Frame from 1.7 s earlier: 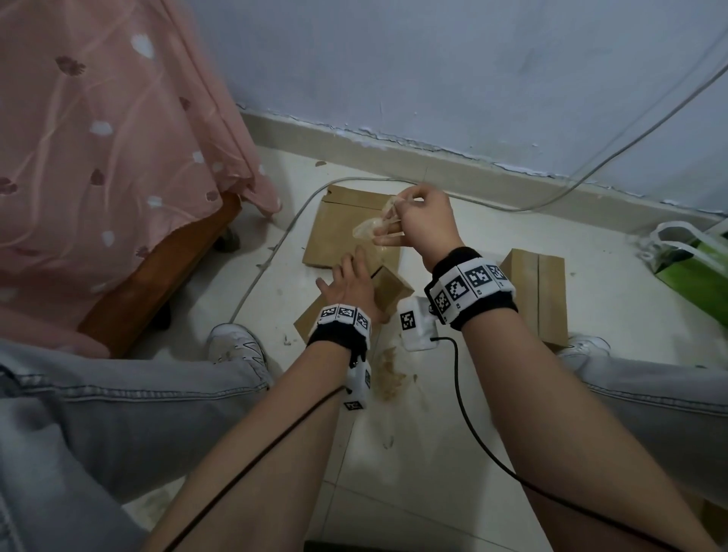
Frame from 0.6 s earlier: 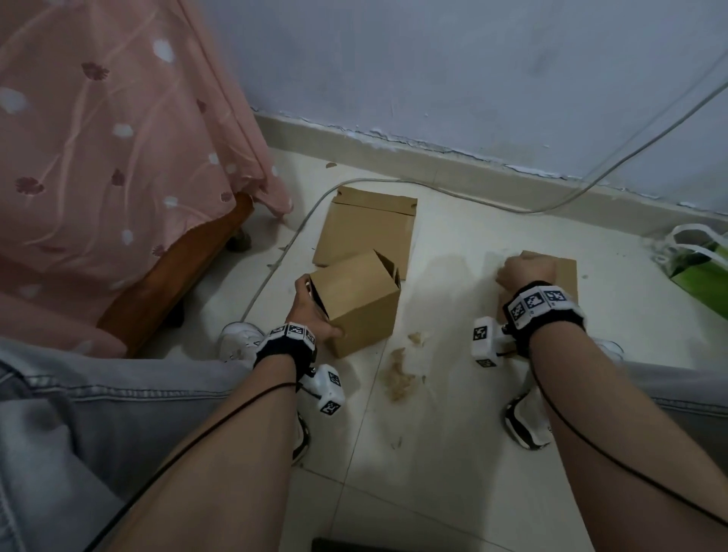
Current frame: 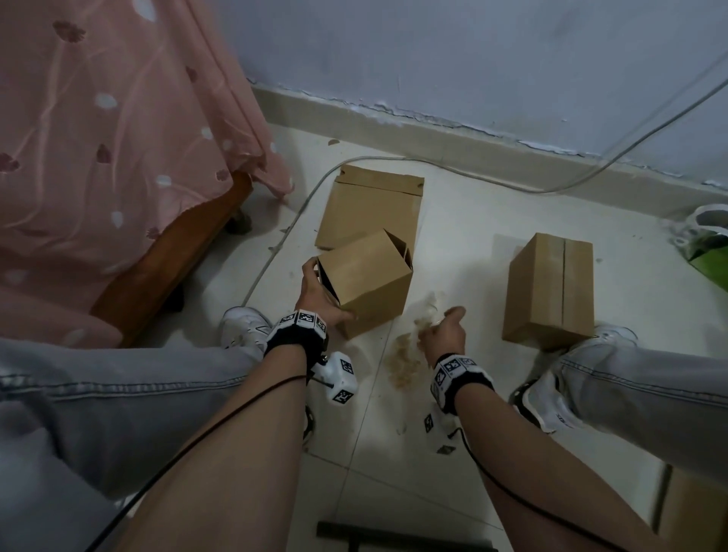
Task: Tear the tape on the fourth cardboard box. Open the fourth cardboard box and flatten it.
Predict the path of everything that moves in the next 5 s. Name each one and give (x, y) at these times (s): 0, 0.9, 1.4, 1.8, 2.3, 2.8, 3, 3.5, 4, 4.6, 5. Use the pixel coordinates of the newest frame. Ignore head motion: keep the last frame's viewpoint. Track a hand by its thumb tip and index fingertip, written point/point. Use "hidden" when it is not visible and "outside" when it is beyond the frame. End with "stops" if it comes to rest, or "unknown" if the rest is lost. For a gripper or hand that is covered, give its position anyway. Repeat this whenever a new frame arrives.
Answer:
left hand: (357, 317)/(318, 259) (361, 313)/(322, 257) (361, 313)/(322, 257) (363, 313)/(322, 258) (363, 313)/(324, 258) (362, 313)/(323, 258) (363, 313)/(323, 257) (363, 313)/(325, 257) (364, 314)/(324, 258) (375, 241)/(326, 232) (370, 243)/(340, 246)
right hand: (432, 334)/(446, 319) (424, 349)/(425, 326) (440, 340)/(455, 322) (442, 349)/(445, 354) (434, 330)/(448, 340) (441, 323)/(440, 329) (444, 331)/(434, 330) (441, 329)/(436, 333) (424, 314)/(434, 309) (366, 268)/(408, 243) (355, 294)/(401, 255)

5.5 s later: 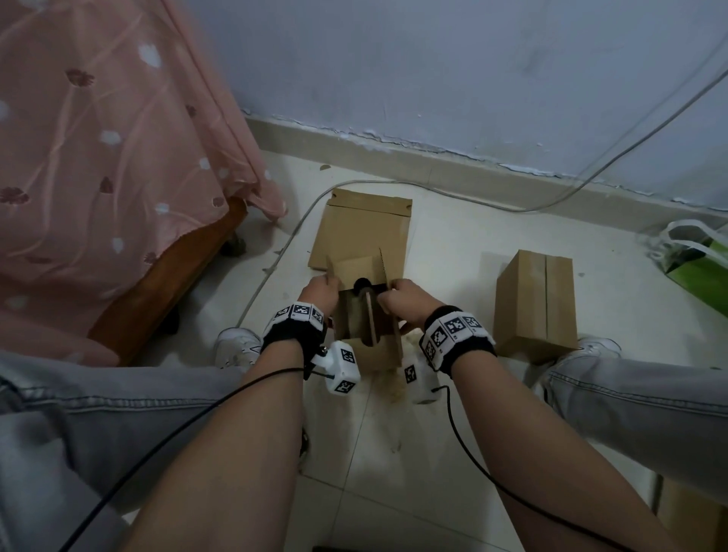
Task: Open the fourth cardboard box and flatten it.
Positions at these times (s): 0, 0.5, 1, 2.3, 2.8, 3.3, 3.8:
brown cardboard box: (364, 313) (361, 308) (365, 319) (374, 300) (374, 300) (382, 290) (370, 292)
left hand: (336, 278)/(341, 297) (339, 296)/(320, 289) (351, 323)/(309, 288) (328, 307)/(327, 316) (321, 285)/(307, 310) (354, 324)/(328, 264) (343, 274)/(332, 289)
right hand: (379, 303)/(382, 299) (382, 279)/(374, 284) (363, 280)/(360, 289) (398, 308)/(407, 299) (427, 295)/(424, 305) (445, 294)/(437, 300) (421, 270)/(422, 286)

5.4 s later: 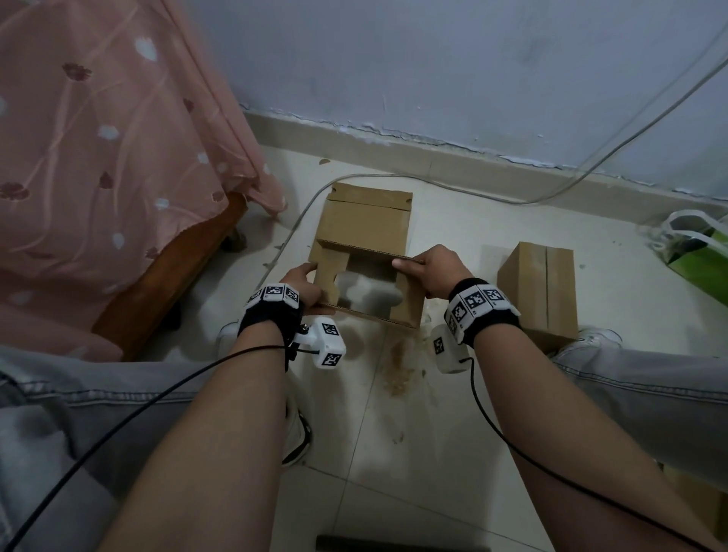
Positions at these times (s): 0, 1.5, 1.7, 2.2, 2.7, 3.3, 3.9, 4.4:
brown cardboard box: (369, 287) (371, 278) (371, 280) (366, 283) (361, 275) (371, 270) (382, 252) (380, 286)
left hand: (324, 303)/(322, 268) (316, 281)/(311, 291) (335, 265)/(325, 277) (316, 255)/(325, 273) (334, 291)/(334, 283) (343, 310)/(343, 309) (313, 300)/(336, 257) (336, 322)/(326, 322)
right hand: (389, 260)/(419, 280) (427, 275)/(418, 277) (425, 275)/(410, 269) (421, 278)/(403, 243) (436, 276)/(449, 271) (411, 295)/(421, 310) (411, 270)/(407, 262) (418, 304)/(418, 302)

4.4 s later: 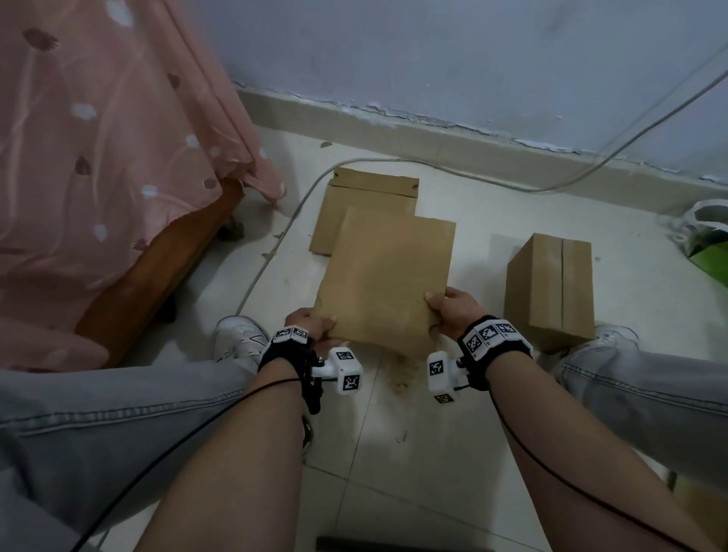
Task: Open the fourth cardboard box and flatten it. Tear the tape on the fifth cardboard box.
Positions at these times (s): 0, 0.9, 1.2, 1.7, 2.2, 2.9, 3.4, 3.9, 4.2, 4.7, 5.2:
brown cardboard box: (384, 280) (389, 287) (384, 278) (405, 234) (376, 202) (366, 212) stops
brown cardboard box: (551, 290) (551, 290) (551, 290) (551, 290) (551, 290) (551, 290) (560, 284) (557, 282) (511, 275) (391, 288) (343, 297)
left hand: (337, 318)/(327, 317) (322, 293)/(320, 285) (310, 282)/(285, 264) (378, 267)/(377, 281) (334, 248)/(329, 231) (315, 248)/(306, 230) (373, 278)/(380, 277) (369, 271)/(372, 278) (380, 274)/(385, 275) (391, 265)/(353, 256) (335, 283)/(312, 266)
right hand: (424, 299)/(424, 296) (443, 270)/(473, 239) (443, 271)/(457, 268) (398, 270)/(402, 257) (426, 251)/(429, 249) (415, 257)/(415, 263) (508, 274)/(540, 262) (531, 292)/(567, 274) (480, 276)/(543, 260) (423, 326)/(425, 256) (343, 287)/(360, 274)

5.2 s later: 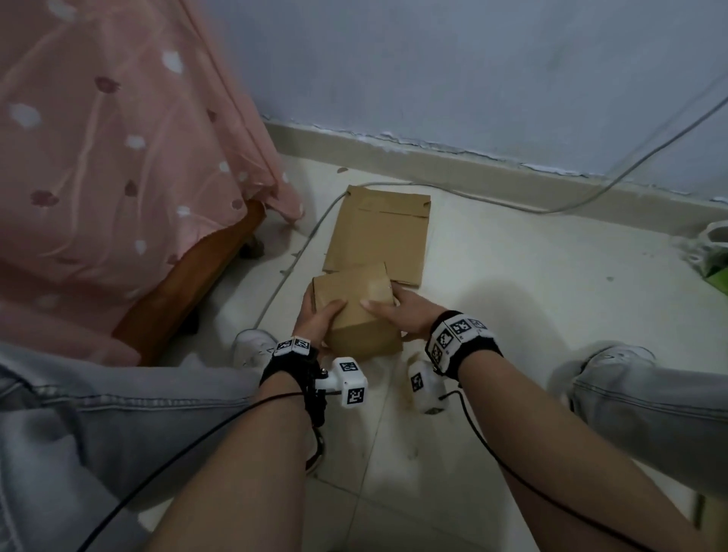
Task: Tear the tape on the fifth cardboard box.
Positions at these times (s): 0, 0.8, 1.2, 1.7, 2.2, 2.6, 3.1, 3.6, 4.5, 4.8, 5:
left hand: (350, 297)/(329, 281) (358, 304)/(321, 296) stops
right hand: (357, 300)/(373, 289) (379, 313)/(388, 297) (380, 314)/(389, 296) (379, 312)/(391, 294) (390, 308)/(393, 299) (382, 309)/(392, 297) (379, 311)/(392, 302) (382, 304)/(391, 299) (380, 304)/(391, 302) (390, 301)/(391, 302) (378, 294)/(388, 295)

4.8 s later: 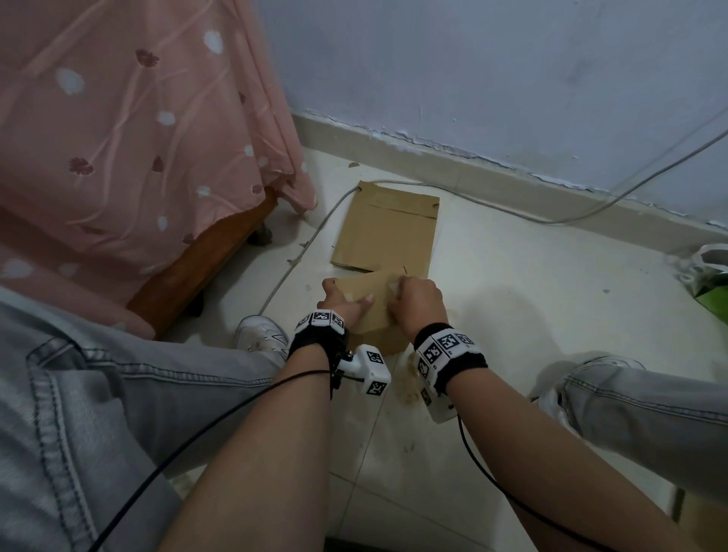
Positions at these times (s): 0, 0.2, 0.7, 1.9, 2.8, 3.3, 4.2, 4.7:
brown cardboard box: (374, 310) (374, 310) (374, 309) (374, 308) (376, 309) (383, 307) (383, 306) (402, 297)
left hand: (375, 294)/(336, 285) (373, 294)/(335, 285) (376, 294)/(337, 284) (373, 295)/(336, 286) (377, 294)/(337, 284) (377, 292)/(338, 282) (376, 292)/(339, 280) (358, 313)/(345, 285)
right hand: (401, 296)/(402, 297) (391, 288)/(399, 290) (401, 283)/(402, 287) (415, 281)/(410, 281) (411, 293)/(406, 290) (424, 297)/(433, 294) (416, 290)/(417, 291) (421, 270)/(422, 271)

